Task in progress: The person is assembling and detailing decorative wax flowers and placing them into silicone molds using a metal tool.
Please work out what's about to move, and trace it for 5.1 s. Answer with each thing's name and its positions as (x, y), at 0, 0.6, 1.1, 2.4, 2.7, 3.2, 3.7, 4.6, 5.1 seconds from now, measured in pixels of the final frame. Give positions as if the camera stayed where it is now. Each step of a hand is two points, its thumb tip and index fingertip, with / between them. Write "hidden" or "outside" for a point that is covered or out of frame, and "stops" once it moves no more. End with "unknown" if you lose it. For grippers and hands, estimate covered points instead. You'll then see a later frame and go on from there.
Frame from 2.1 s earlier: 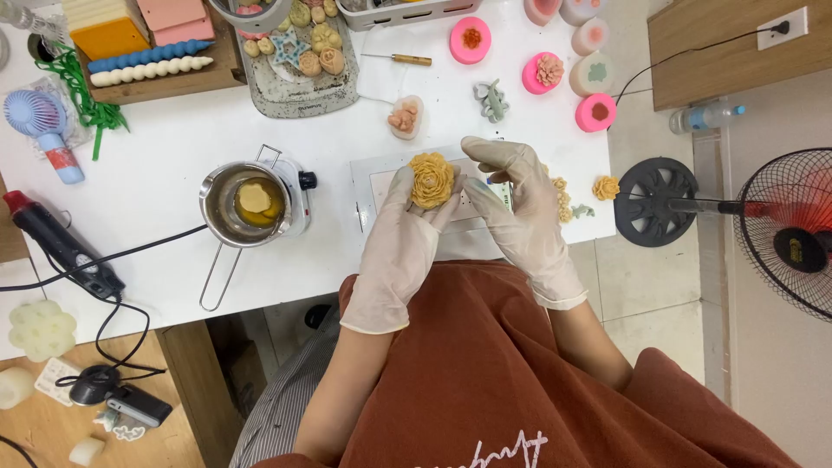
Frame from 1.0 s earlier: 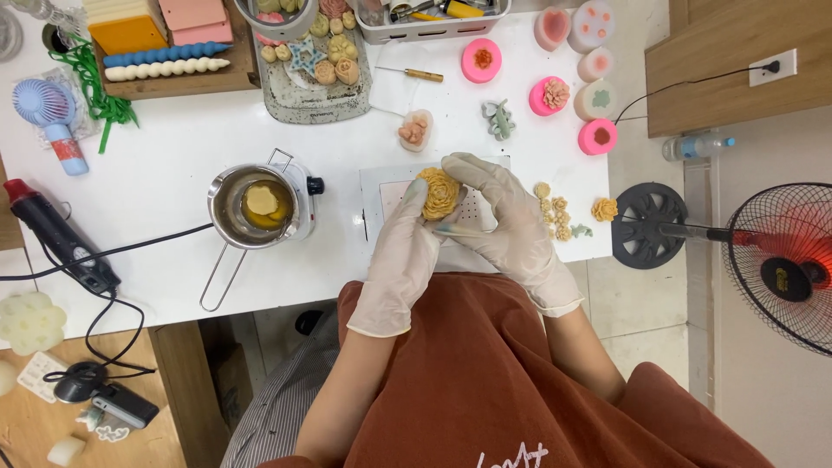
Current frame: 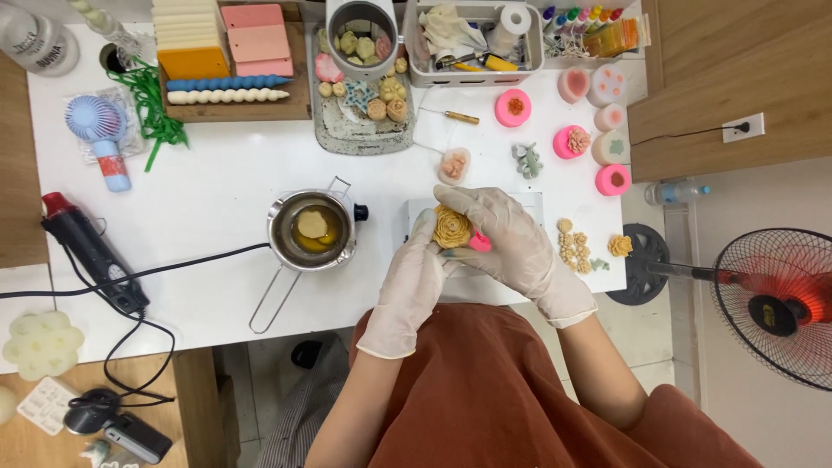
round yellow wax rose: (450, 226) (351, 189) (352, 137) (325, 118) stops
left hand: (427, 216)/(449, 207) (315, 180)/(371, 191) (205, 185)/(254, 179) (232, 199)/(274, 199) (239, 194)/(277, 194) (308, 209)/(332, 205) (425, 233)/(420, 225) (539, 232)/(516, 218) (514, 227)/(497, 216)
right hand: (453, 259)/(440, 191) (361, 221)/(337, 149) (355, 162)/(348, 106) (321, 138)/(362, 89) (349, 175)/(373, 125) (476, 201)/(505, 152) (671, 181)/(736, 143) (611, 154)/(633, 118) (547, 146)/(568, 107)

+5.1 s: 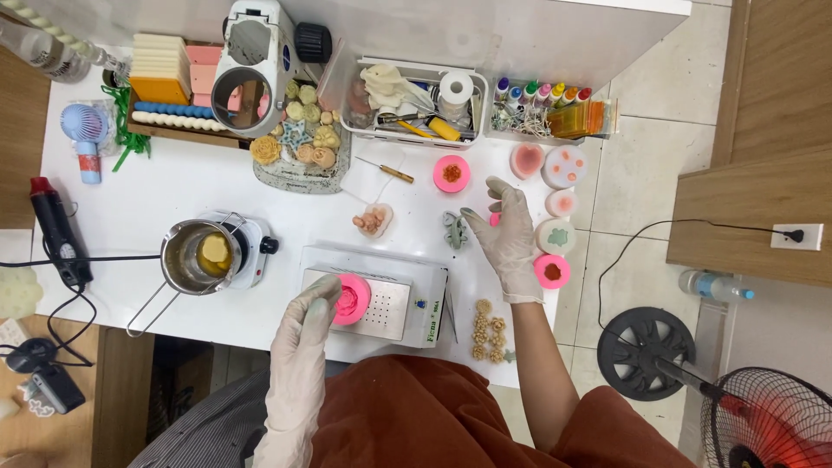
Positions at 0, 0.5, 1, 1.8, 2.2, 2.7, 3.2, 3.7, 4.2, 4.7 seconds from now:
yellow wax flower with pointed petals: (537, 347) (537, 347) (537, 347) (537, 347) (537, 347) (537, 347) (537, 347) (537, 347) (563, 333) (341, 298)
left hand: (321, 302)/(333, 284) (324, 277)/(334, 263) (333, 270)/(343, 260) (304, 289)/(319, 268) (156, 308)/(191, 283) (197, 313)/(226, 296) (245, 286)/(268, 266) (307, 306)/(323, 287) (303, 314)/(321, 291) (314, 280)/(364, 259)
right hand: (464, 217)/(491, 180) (436, 192)/(472, 144) (436, 195)/(469, 140) (468, 301)/(493, 264) (318, 295)/(313, 259) (328, 313)/(322, 279) (567, 347)/(588, 330) (525, 342)/(573, 337) (542, 329)/(572, 321) (331, 325)/(323, 271)

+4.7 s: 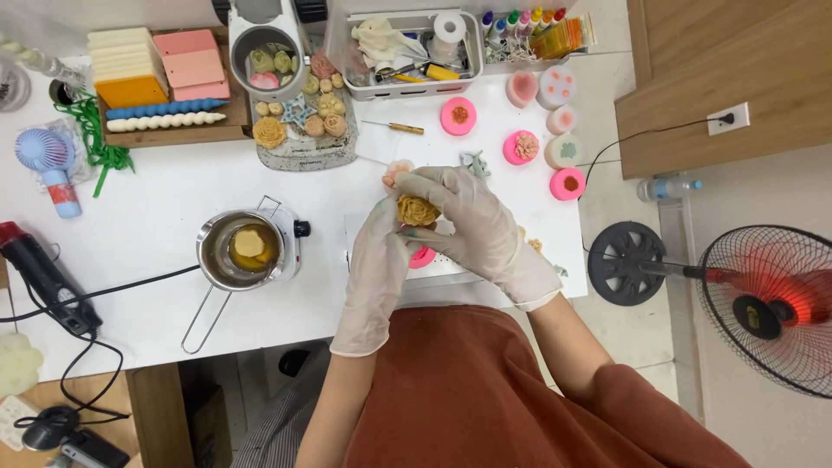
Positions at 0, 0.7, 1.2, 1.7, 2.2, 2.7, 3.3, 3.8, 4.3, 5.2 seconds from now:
yellow wax flower with pointed petals: (416, 209) (316, 182) (313, 174) (365, 164) (400, 188) (400, 192) (404, 192) stops
wooden-handled metal awl: (398, 127) (392, 126) (398, 127) (497, 130) (464, 222) (450, 224) (449, 223) (445, 219) (442, 216) (440, 213)
left hand: (383, 203)/(411, 185) (286, 176)/(326, 156) (279, 168)/(326, 155) (333, 163)/(370, 146) (366, 185)/(399, 162) (366, 191)/(400, 165) (373, 194)/(402, 166) (376, 192)/(403, 169) stops
right hand: (412, 239)/(400, 180) (413, 141)/(406, 118) (408, 137)/(411, 120) (508, 122)/(504, 116) (468, 228)/(477, 210) (455, 225)/(466, 210) (453, 221)/(461, 207) (438, 221)/(455, 204) (436, 214)/(452, 200) (430, 210)/(446, 197)

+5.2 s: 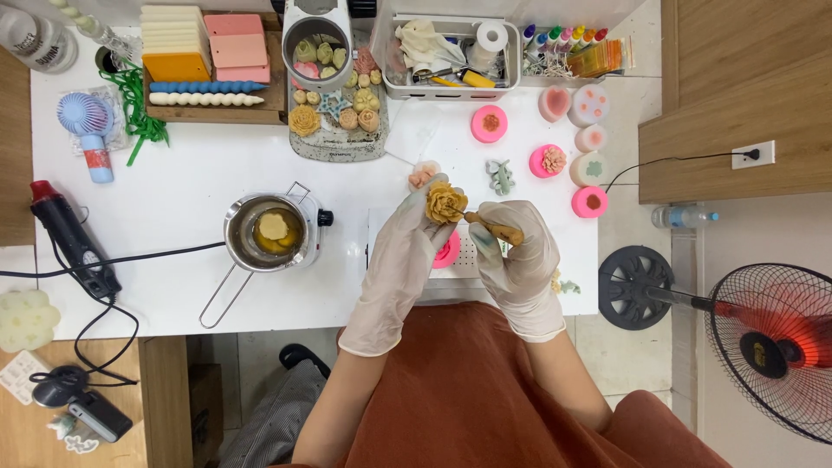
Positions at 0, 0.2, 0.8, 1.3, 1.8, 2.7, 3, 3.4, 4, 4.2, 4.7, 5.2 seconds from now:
yellow wax flower with pointed petals: (446, 203) (444, 201) (443, 200) (443, 197) (434, 185) (434, 187) (437, 187) (441, 188) (450, 191) (480, 193) (506, 207) (501, 209)
wooden-handled metal awl: (485, 224) (485, 222) (483, 221) (484, 223) (486, 224) (480, 218) (476, 217) (470, 214) (489, 211) (500, 206) (506, 222) (504, 225)
left hand: (416, 196)/(439, 180) (413, 194)/(439, 179) (412, 192)/(438, 176) (412, 192)/(435, 173) (405, 184)/(426, 158) (408, 187)/(425, 163) (408, 185)/(427, 160) (411, 186)/(433, 162) (430, 202)/(436, 165) (468, 237)/(396, 142) (497, 264)/(445, 161) (488, 256)/(443, 162)
right hand: (472, 220)/(493, 209) (472, 218)/(493, 208) (473, 219)/(486, 206) (474, 223)/(484, 213) (477, 227)/(489, 212) (468, 220)/(491, 210) (467, 221)/(481, 209) (465, 223)/(478, 207) (477, 216)/(489, 202) (519, 187)/(502, 188) (533, 192)/(502, 188) (526, 202)/(505, 195)

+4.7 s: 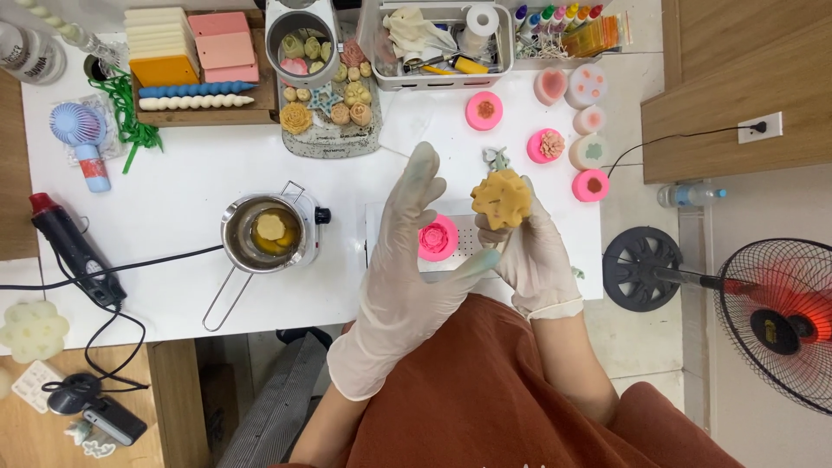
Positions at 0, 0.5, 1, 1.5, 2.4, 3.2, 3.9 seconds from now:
yellow wax flower with pointed petals: (502, 199) (496, 202) (477, 219) (472, 226) (474, 218) stops
wooden-handled metal awl: (502, 214) (500, 218) (517, 220) (515, 226) (521, 225) (529, 233) (538, 228)
left hand: (489, 261)/(428, 158) (480, 254)/(427, 159) (490, 259)/(473, 176) (482, 257)/(471, 199) (477, 246)/(470, 196) (475, 245)/(471, 196) (471, 239)/(469, 193)
right hand: (528, 183)/(496, 180) (522, 194)/(499, 187) (524, 219)/(520, 205) (514, 230)/(513, 214) (525, 233)/(525, 217) (533, 244)/(536, 228) (542, 241)/(546, 225)

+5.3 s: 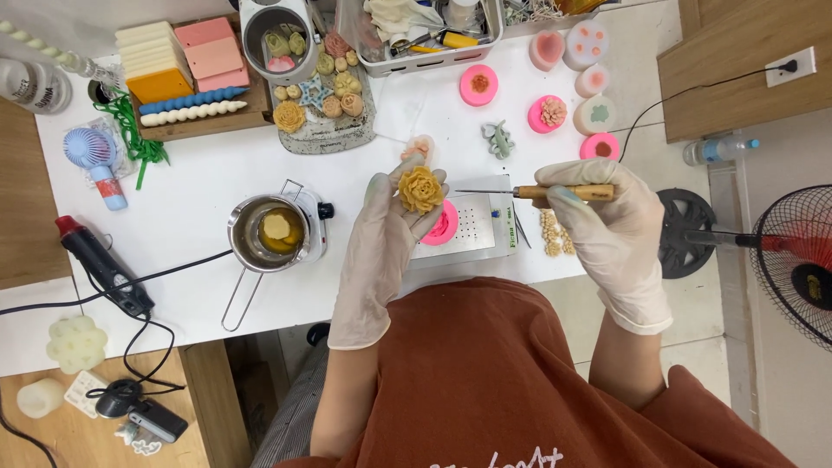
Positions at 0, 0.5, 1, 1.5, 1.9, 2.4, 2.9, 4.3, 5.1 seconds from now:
yellow wax flower with pointed petals: (420, 190) (426, 191) (426, 195) (432, 196) (438, 197) (433, 194) (438, 194) (447, 197) (403, 203)
wooden-handled metal awl: (543, 192) (498, 211) (492, 220) (479, 237) (481, 218) (472, 238) (484, 204) (495, 199) (589, 176)
left hand: (376, 177)/(420, 160) (386, 177)/(426, 161) (387, 178)/(428, 163) (398, 181)/(432, 167) (412, 184)/(439, 170) (418, 185)/(429, 164) (420, 184)/(433, 168) (427, 186)/(445, 172) (379, 191)/(399, 177)
right hand: (552, 194)/(557, 179) (495, 215)/(509, 200) (484, 225)/(503, 211) (465, 245)/(471, 215) (464, 232)/(477, 209) (467, 247)/(463, 219) (480, 209)/(488, 191) (486, 203)/(489, 184) (580, 188)/(602, 161)

